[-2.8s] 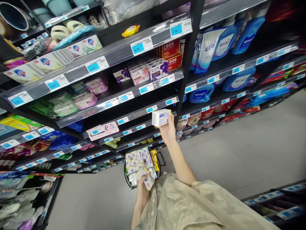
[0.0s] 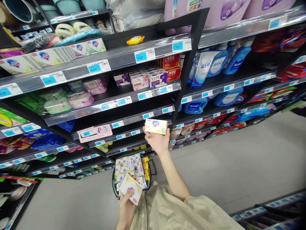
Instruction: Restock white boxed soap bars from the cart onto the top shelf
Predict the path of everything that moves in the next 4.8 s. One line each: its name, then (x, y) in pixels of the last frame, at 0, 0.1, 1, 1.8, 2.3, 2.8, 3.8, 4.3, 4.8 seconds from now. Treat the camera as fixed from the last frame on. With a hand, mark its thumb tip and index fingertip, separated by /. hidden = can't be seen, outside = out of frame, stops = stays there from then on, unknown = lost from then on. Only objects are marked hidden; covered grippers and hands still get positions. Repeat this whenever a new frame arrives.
white and yellow soap box: (156, 127) (156, 126) (155, 130) (161, 124) (158, 121) (154, 126) (34, 39) (47, 61) (10, 74)
white and yellow soap box: (131, 189) (132, 188) (132, 186) hidden hidden (136, 186) (102, 182) hidden hidden
right hand: (167, 125)/(151, 121) (167, 127)/(152, 121) (144, 137)/(165, 127) (161, 129)/(162, 114) (170, 117)/(154, 118) (160, 125)/(151, 120) (37, 49)/(27, 28) (49, 66)/(43, 58) (3, 76)/(5, 72)

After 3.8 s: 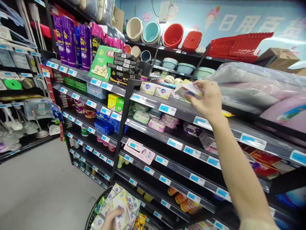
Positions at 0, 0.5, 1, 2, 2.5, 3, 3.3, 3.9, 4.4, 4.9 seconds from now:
white and yellow soap box: (188, 91) (162, 91) (152, 93) (152, 93) (152, 93) hidden hidden hidden hidden hidden
white and yellow soap box: (120, 211) hidden hidden (86, 205) (80, 192) (78, 186) (82, 186) (81, 182) (71, 181) (76, 184)
right hand: (185, 95)/(191, 86) (160, 94)/(160, 89) (149, 92)/(150, 90) (83, 206)/(84, 184) (78, 201)/(85, 178) (79, 175)/(80, 177) (82, 177)/(87, 174) (80, 174)/(86, 173) (72, 180)/(81, 171) (80, 193)/(80, 181)

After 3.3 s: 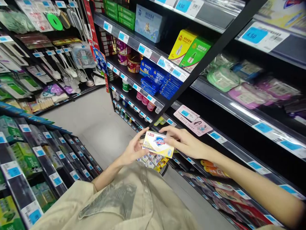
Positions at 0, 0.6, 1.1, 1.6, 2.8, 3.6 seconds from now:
white and yellow soap box: (158, 144) (152, 139) (140, 134) (145, 138) (147, 147) (149, 140)
left hand: (150, 150)/(149, 127) (147, 148)/(146, 138) (143, 140)/(140, 133) (147, 142)/(145, 126) (136, 133)/(151, 151) (151, 149)/(145, 130)
right hand: (162, 140)/(158, 135) (153, 133)/(152, 131) (147, 137)/(147, 128) (152, 147)/(148, 136) (152, 150)/(157, 142) (154, 142)/(150, 133)

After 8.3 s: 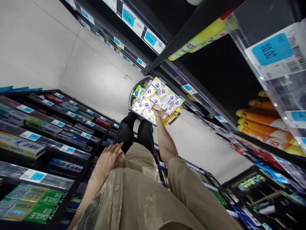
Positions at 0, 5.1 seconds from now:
left hand: (122, 150)/(123, 143) outside/(156, 158)

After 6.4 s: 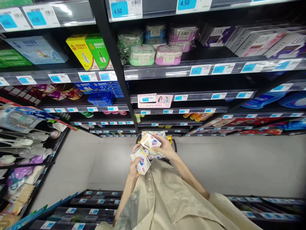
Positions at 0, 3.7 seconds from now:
white and yellow soap box: (141, 160) (132, 158)
left hand: (140, 157)/(139, 144) (128, 147)/(129, 137)
right hand: (151, 149)/(151, 138) (141, 153)/(136, 144)

